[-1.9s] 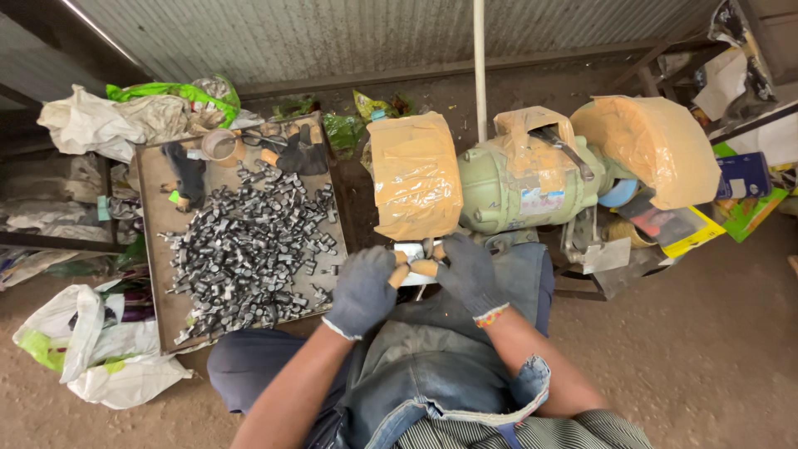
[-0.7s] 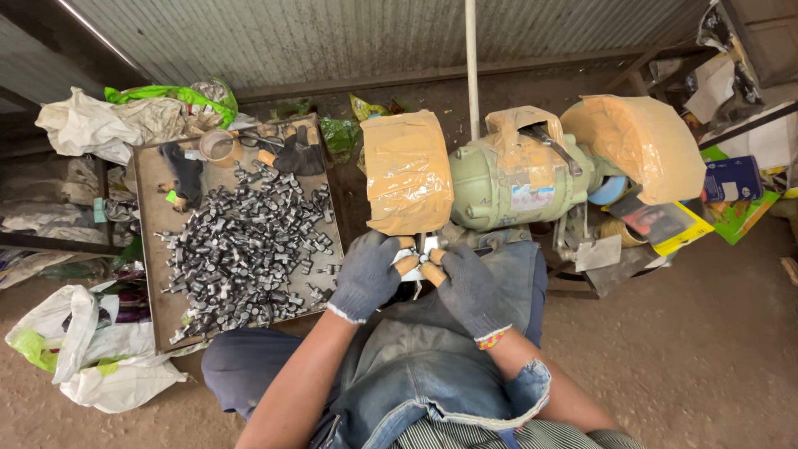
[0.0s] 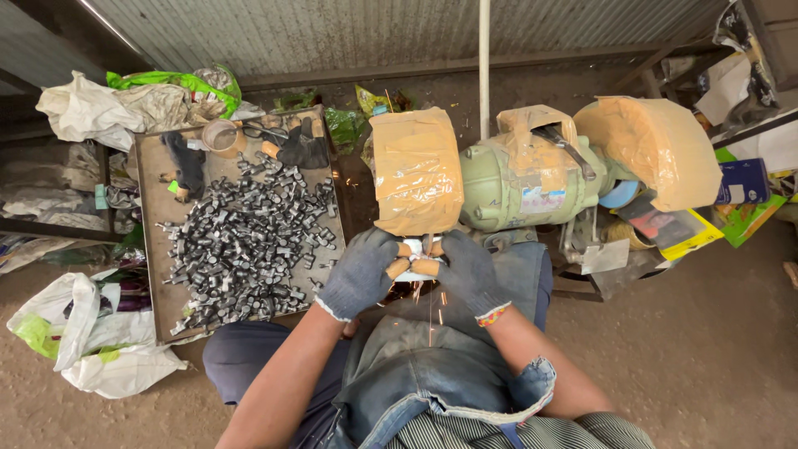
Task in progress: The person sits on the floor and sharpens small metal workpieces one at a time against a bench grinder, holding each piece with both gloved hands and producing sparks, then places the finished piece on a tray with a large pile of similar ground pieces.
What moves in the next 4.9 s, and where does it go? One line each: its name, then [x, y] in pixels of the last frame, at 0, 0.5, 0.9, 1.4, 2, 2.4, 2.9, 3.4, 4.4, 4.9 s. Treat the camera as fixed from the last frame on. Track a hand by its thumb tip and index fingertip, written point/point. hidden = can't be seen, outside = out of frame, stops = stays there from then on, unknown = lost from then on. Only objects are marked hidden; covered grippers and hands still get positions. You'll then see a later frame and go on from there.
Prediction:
small metal workpiece: hidden hidden hidden hidden hidden hidden hidden [418, 286] [424, 251] [409, 299]
left hand: [404, 265]/[398, 253] [377, 309]/[369, 287] [361, 307]/[359, 282] [419, 264]/[411, 246] [409, 263]/[404, 253] [404, 276]/[400, 262] [323, 279]/[306, 268] [409, 290]/[400, 268] [407, 262]/[404, 248] [397, 308]/[392, 290]
right hand: [419, 265]/[431, 254] [432, 307]/[440, 293] [417, 313]/[423, 289] [430, 274]/[435, 256] [423, 265]/[429, 248] [418, 274]/[433, 259] [421, 312]/[429, 296] [424, 300]/[427, 273] [420, 265]/[435, 246] [430, 306]/[436, 291]

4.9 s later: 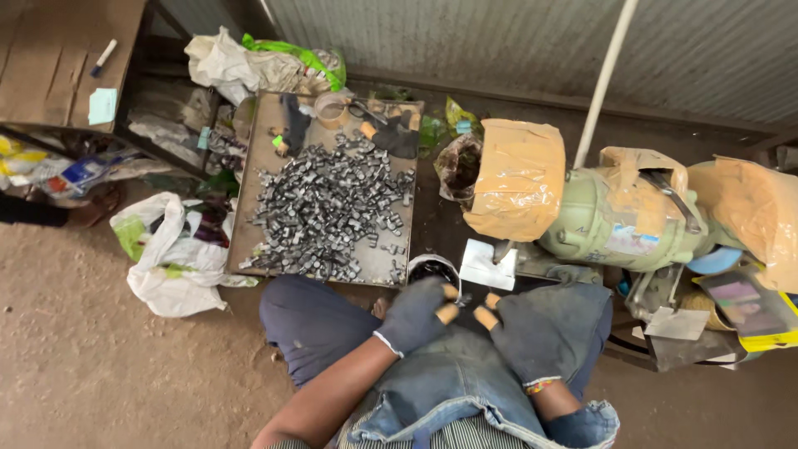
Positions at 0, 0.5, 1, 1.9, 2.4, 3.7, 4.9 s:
left hand: [450, 305]/[448, 287] [407, 271]/[398, 250] [405, 272]/[403, 252] [497, 276]/[492, 246] [484, 267]/[486, 256] [424, 270]/[421, 246] [469, 265]/[470, 254]
right hand: [482, 313]/[490, 302] [470, 318]/[482, 307] [467, 320]/[476, 304] [503, 276]/[515, 258] [491, 270]/[500, 259] [464, 327]/[468, 298] [482, 273]/[497, 261]

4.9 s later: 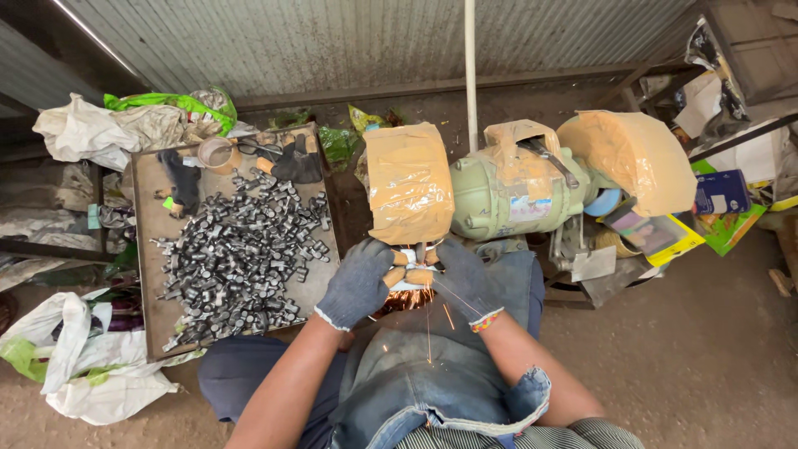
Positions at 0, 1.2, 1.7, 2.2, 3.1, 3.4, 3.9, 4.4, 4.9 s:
small metal workpiece: hidden [408, 309] [421, 265] [413, 261] hidden hidden hidden hidden hidden
left hand: [397, 274]/[396, 263] [405, 312]/[399, 278] [412, 272]/[406, 256] [397, 272]/[398, 260] [333, 265]/[342, 252] [348, 304]/[354, 289] [410, 282]/[400, 257] [406, 274]/[403, 262] [399, 274]/[397, 263]
right hand: [411, 278]/[423, 262] [419, 314]/[413, 298] [421, 278]/[427, 262] [412, 275]/[419, 260] [423, 327]/[427, 313] [412, 332]/[417, 308] [429, 287]/[432, 269] [419, 277]/[420, 259] [411, 276]/[422, 262]

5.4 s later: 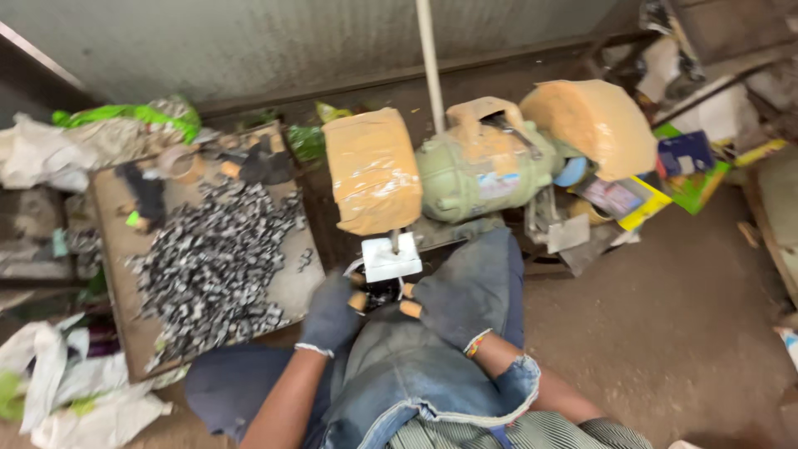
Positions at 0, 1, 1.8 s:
left hand: [364, 302]/[357, 281] [388, 263]/[375, 242] [375, 264]/[373, 253]
right hand: [404, 308]/[406, 296] [401, 270]/[404, 252] [390, 267]/[401, 250]

